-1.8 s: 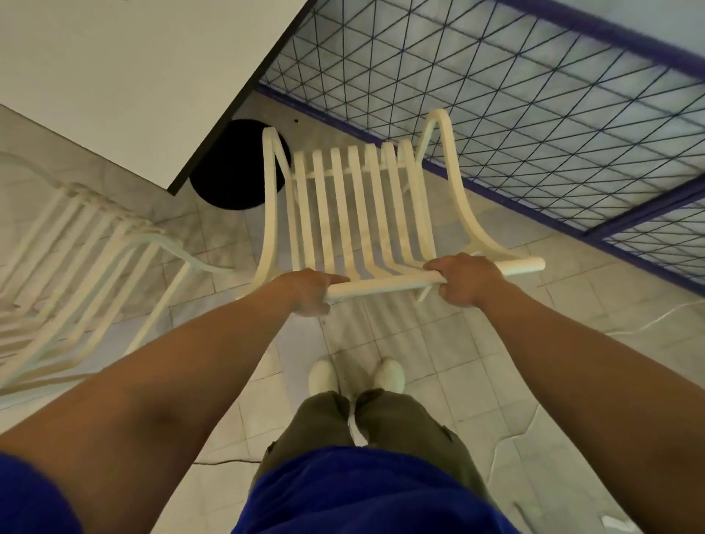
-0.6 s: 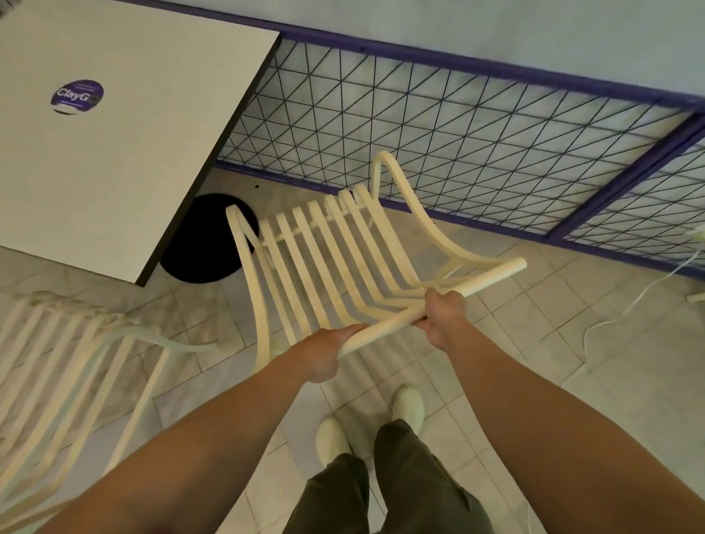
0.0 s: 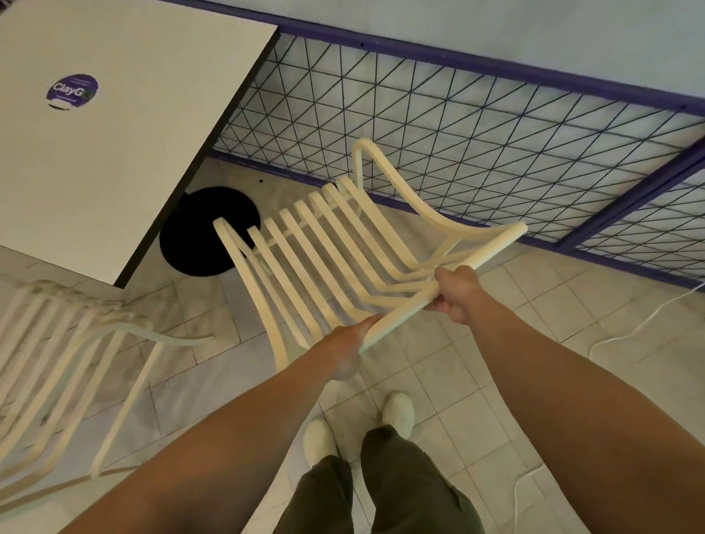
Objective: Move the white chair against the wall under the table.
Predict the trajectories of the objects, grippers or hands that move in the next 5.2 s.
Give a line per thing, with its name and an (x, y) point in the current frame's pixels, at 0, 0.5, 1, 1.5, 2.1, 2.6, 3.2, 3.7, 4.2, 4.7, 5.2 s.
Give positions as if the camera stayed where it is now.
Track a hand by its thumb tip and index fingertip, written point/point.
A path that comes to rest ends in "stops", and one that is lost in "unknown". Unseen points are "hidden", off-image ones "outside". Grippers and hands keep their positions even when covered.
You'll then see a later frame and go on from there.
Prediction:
white slatted armchair: (347, 270) (364, 267) (356, 275) (366, 270) (378, 261) (374, 262) (396, 240) (406, 223) (401, 229) (402, 207) (399, 175)
left hand: (355, 356)/(385, 312) (381, 351)/(402, 302) (386, 354)/(387, 314) (396, 346)/(392, 310) (375, 347)/(389, 305) (381, 349)/(391, 304) (428, 318)/(426, 276) (444, 293)/(435, 255) (445, 295)/(434, 258) (444, 282)/(430, 244) (439, 249)/(423, 214)
right hand: (434, 275)/(437, 271) (453, 261)/(453, 264) (461, 281)/(457, 270) (467, 283)/(440, 279) (471, 268)/(439, 276) (472, 259)/(435, 268) (485, 214)/(451, 230) (488, 193)/(465, 214) (494, 179)/(458, 196) (486, 165)/(455, 188) (472, 135)/(444, 158)

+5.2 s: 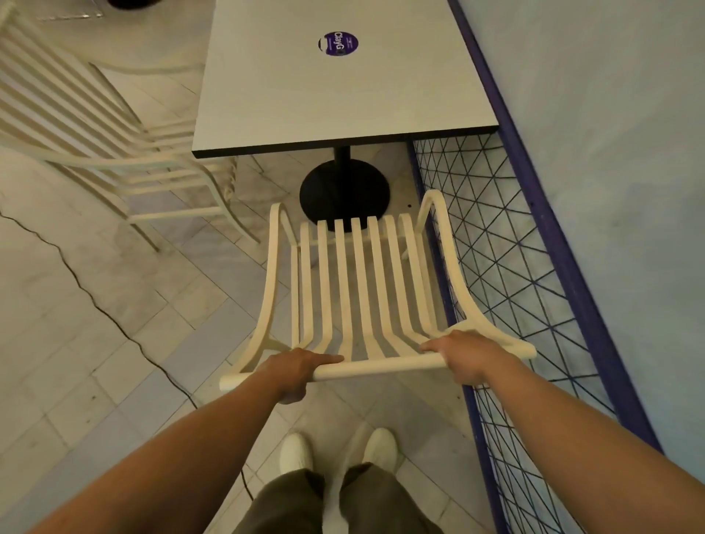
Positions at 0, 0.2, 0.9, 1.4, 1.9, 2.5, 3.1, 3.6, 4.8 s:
white slatted armchair: (366, 306) (363, 304) (363, 297) (369, 295) (380, 287) (384, 279) (394, 251) (388, 246) (398, 257)
left hand: (305, 382)/(341, 351) (306, 378)/(342, 347) (311, 369)/(343, 340) (313, 369)/(343, 338) (331, 359)/(358, 331) (328, 352)/(361, 321) (345, 311)/(372, 286) (345, 311)/(374, 285) (340, 337)/(372, 301)
right hand: (456, 366)/(417, 347) (451, 364)/(417, 344) (455, 351)/(417, 333) (463, 352)/(423, 330) (478, 341)/(432, 323) (469, 330)/(432, 314) (481, 295)/(445, 284) (478, 291)/(445, 282) (489, 314)/(451, 294)

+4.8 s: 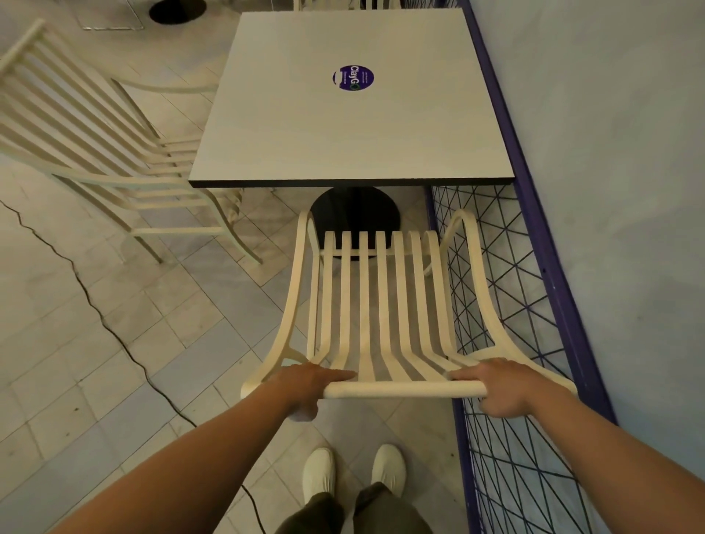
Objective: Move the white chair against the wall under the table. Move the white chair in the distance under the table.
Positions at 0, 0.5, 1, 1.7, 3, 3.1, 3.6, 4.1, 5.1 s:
white slatted armchair: (388, 322) (397, 312) (402, 292) (404, 289) (399, 296) stops
left hand: (313, 408)/(353, 368) (332, 393)/(369, 359) (335, 361)/(371, 330) (339, 357)/(372, 328) (309, 290)/(300, 262) (279, 283)/(270, 257) (86, 227)/(89, 215) (44, 182)/(45, 181) outside
right hand: (483, 402)/(443, 369) (501, 383)/(454, 360) (497, 351)/(455, 333) (501, 347)/(458, 331) (342, 283)/(345, 253) (304, 273)/(309, 245) (105, 220)/(125, 200) (56, 174)/(72, 161) outside

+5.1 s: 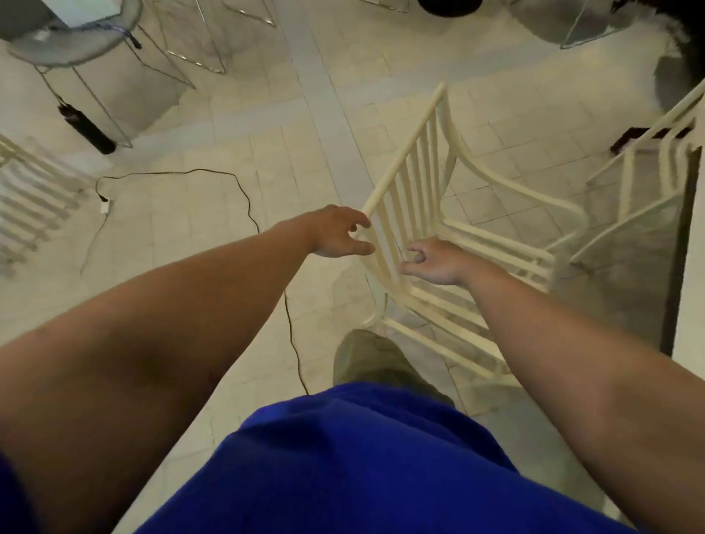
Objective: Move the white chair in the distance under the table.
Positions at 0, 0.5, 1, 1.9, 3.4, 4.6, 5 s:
white slatted armchair: (446, 259) (446, 259) (446, 259) (446, 251) (528, 283) (549, 293) (552, 294)
left hand: (378, 246)/(371, 223) (395, 154)/(406, 149) (432, 136)/(449, 150) (424, 125)/(423, 157) (528, 154)/(527, 188) (557, 163)/(557, 198) (560, 163)/(562, 199)
right hand: (392, 264)/(408, 242) (395, 167)/(410, 185) (432, 153)/(439, 183) (377, 196)/(407, 189) (488, 234)/(512, 226) (517, 255)/(541, 243) (517, 256)/(543, 244)

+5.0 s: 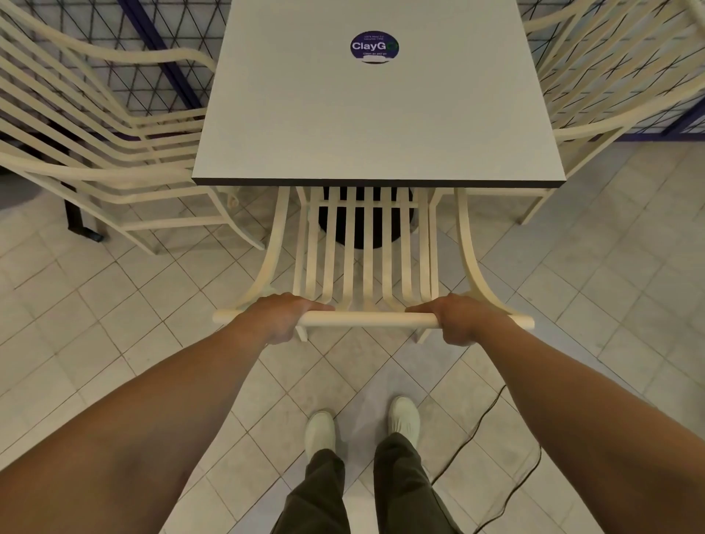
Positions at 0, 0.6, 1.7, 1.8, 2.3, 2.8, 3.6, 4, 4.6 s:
white slatted armchair: (367, 266) (367, 273) (370, 273) (370, 276) (371, 280) (371, 269) (371, 270) (369, 269) (273, 208)
left hand: (286, 318)/(335, 301) (285, 337)/(336, 319) (298, 335)/(343, 315) (296, 343)/(343, 323) (294, 350)/(345, 330) (300, 329)/(346, 311) (302, 342)/(339, 312) (328, 353)/(352, 314) (290, 389)/(272, 352)
right hand: (445, 329)/(406, 305) (449, 349)/(408, 321) (464, 341)/(422, 319) (466, 351)/(422, 330) (466, 361)/(426, 339) (467, 340)/(427, 317) (464, 344)/(427, 314) (432, 348)/(421, 310) (349, 352)/(341, 319)

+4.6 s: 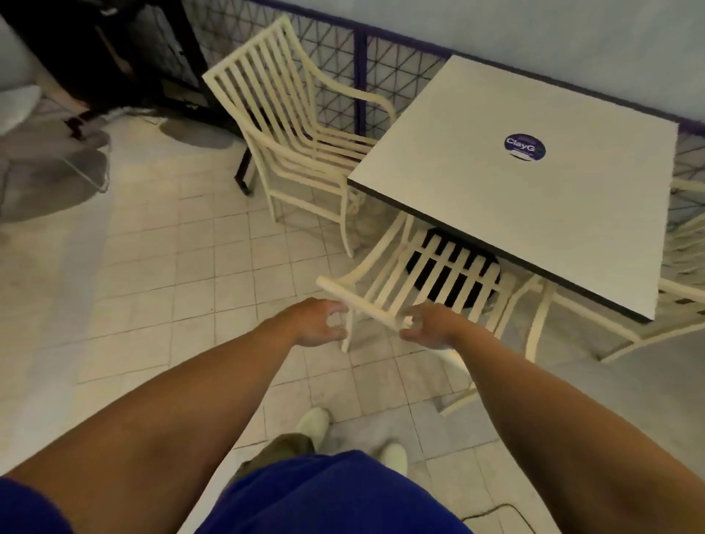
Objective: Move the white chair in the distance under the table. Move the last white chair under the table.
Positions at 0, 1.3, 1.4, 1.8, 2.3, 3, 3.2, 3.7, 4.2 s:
left hand: (350, 332)/(347, 306) (70, 269)/(75, 264) (66, 248)/(71, 245) (79, 181)/(89, 181) (85, 114)/(98, 117) (175, 24)/(189, 26) (199, 18)/(215, 18) (241, 38)/(262, 46) (261, 43)/(265, 62)
right hand: (399, 333)/(402, 312) (108, 248)/(127, 238) (103, 233)/(121, 225) (104, 175)/(125, 173) (108, 118)/(134, 126) (175, 29)/(199, 35) (199, 26)/(222, 34) (227, 43)/(246, 58) (226, 67)/(253, 65)

